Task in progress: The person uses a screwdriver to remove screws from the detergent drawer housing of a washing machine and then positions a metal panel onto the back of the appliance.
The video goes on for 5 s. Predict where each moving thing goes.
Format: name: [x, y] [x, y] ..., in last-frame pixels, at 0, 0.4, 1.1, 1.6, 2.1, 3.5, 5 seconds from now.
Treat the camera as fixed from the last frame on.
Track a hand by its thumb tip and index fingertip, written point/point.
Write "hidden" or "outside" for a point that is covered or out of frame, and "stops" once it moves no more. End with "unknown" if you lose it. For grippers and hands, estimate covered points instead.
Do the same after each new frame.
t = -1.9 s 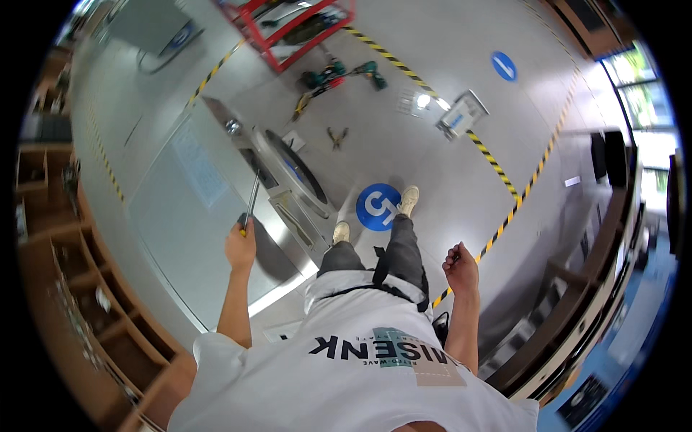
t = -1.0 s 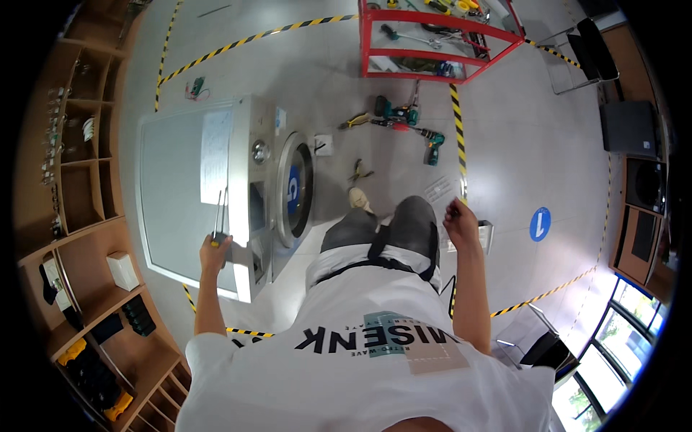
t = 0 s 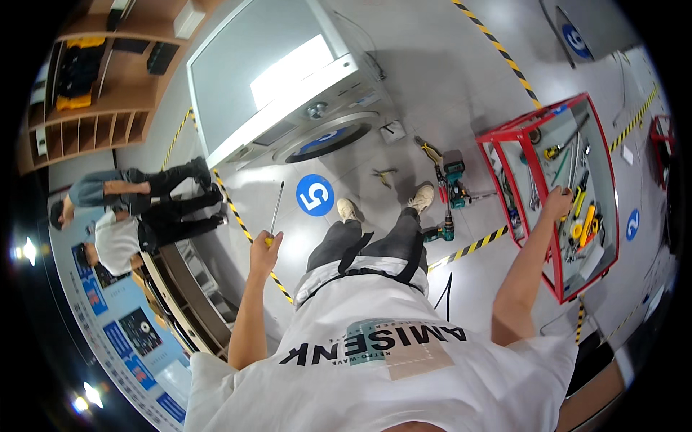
yellow and black screwdriver: [271, 230] [276, 263] [275, 287] [339, 204] [583, 202] [212, 227] [367, 326]
left hand: [280, 235]/[273, 245] [283, 269]/[279, 278] [279, 287]/[282, 294] [343, 207]/[348, 210] [296, 235]/[293, 240] [342, 296]/[352, 293] [338, 267]/[336, 262]
right hand: [559, 183]/[564, 187] [339, 120]/[355, 118] [349, 96]/[352, 110] [331, 234]/[338, 221] [573, 196]/[574, 199] [219, 229]/[219, 223] [365, 326]/[365, 327]

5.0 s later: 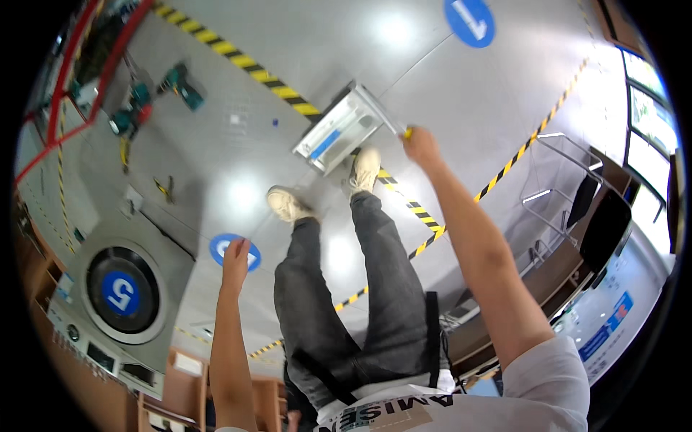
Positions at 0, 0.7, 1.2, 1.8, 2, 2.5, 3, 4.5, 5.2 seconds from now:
yellow and black screwdriver: [402, 132] [380, 95] [425, 209] outside outside outside outside [278, 429] [149, 338]
white detergent drawer with blue insert: [342, 130] [338, 138] [284, 260] outside outside outside outside [288, 416] [175, 353]
left hand: [246, 242]/[247, 242] [304, 221]/[304, 224] [198, 316]/[176, 291] outside outside [230, 420]/[230, 415] outside outside [221, 408]/[221, 402]
right hand: [400, 136]/[410, 133] [383, 109]/[384, 104] [419, 243]/[428, 233] outside outside outside outside outside/[316, 419] [174, 355]/[175, 339]

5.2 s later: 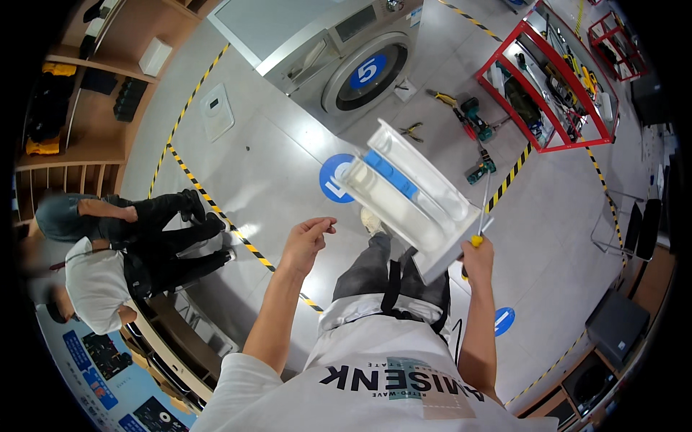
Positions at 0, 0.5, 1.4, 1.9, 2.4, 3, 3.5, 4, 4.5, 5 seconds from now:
yellow and black screwdriver: [479, 231] [409, 150] [404, 141] [411, 125] [400, 124] [361, 92] [365, 76] [371, 76] [390, 99] [395, 172]
white detergent drawer with blue insert: [413, 201] [354, 105] [339, 103] [332, 94] [332, 91] [311, 65] [311, 69] [315, 74] [317, 76] [323, 82]
left hand: [327, 222]/[334, 223] [322, 142]/[329, 144] [309, 119]/[318, 126] [314, 103]/[319, 114] [309, 94]/[310, 108] [281, 130]/[298, 142] [278, 118]/[290, 128] [293, 109]/[298, 119] [298, 125]/[304, 135] [297, 155]/[300, 153]
right hand: [466, 243]/[466, 241] [398, 158]/[406, 153] [388, 145]/[406, 136] [393, 130]/[414, 116] [381, 126]/[406, 112] [339, 94]/[368, 75] [339, 85]/[365, 66] [349, 82]/[365, 72] [368, 107]/[388, 88] [387, 179]/[391, 174]

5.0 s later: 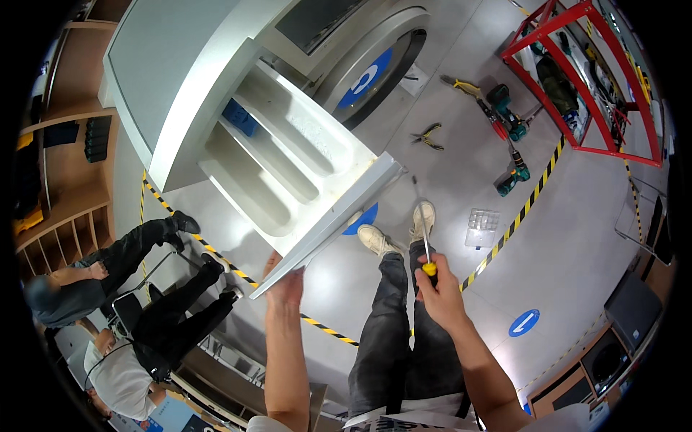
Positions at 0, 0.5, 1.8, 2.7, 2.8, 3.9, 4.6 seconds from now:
yellow and black screwdriver: [428, 259] [363, 303] [311, 275] [295, 253] [295, 253] [295, 241] [282, 238]
small metal screw: hidden hidden [234, 210] [224, 166] [223, 165] [215, 162] [205, 168]
left hand: [279, 245]/[284, 238] [294, 253]/[301, 249] [229, 199]/[242, 198] [223, 167]/[235, 158] [223, 165]/[233, 158] [230, 175]/[237, 168] [332, 259]/[312, 260]
right hand: [418, 276]/[423, 261] [369, 317]/[365, 296] [313, 295]/[312, 269] [308, 283]/[301, 273] [309, 284]/[302, 273] [331, 273]/[310, 274] [313, 277]/[304, 265]

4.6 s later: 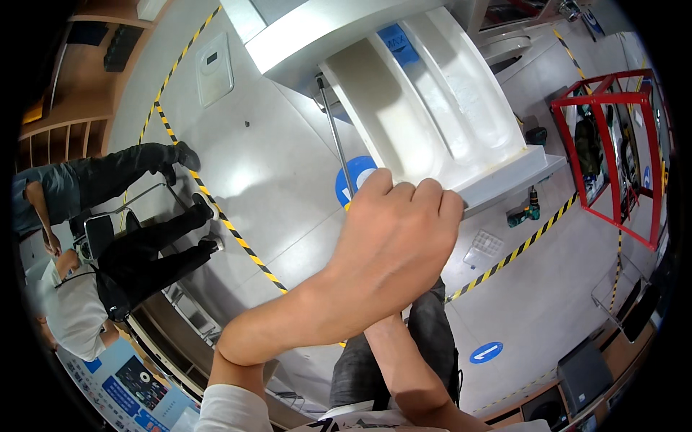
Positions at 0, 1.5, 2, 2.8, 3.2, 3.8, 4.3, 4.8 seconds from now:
yellow and black screwdriver: [349, 194] [340, 206] [351, 240] [328, 198] [317, 171] [384, 179] [395, 177] [379, 184]
white detergent drawer with blue insert: [430, 108] [432, 144] [418, 148] [415, 173] [462, 213] outside outside outside
small metal screw: [319, 77] hidden hidden hidden hidden [332, 75] [343, 74] [328, 72]
left hand: [435, 230]/[425, 225] [374, 83]/[383, 49] [441, 74]/[389, 76] [442, 118]/[399, 90] [548, 191]/[507, 119] unknown
right hand: [376, 247]/[363, 232] [358, 246]/[355, 228] [354, 245]/[348, 227] [344, 240]/[339, 221] [351, 234]/[351, 218] [396, 229]/[402, 217] [420, 228]/[420, 219] [409, 232]/[421, 222]

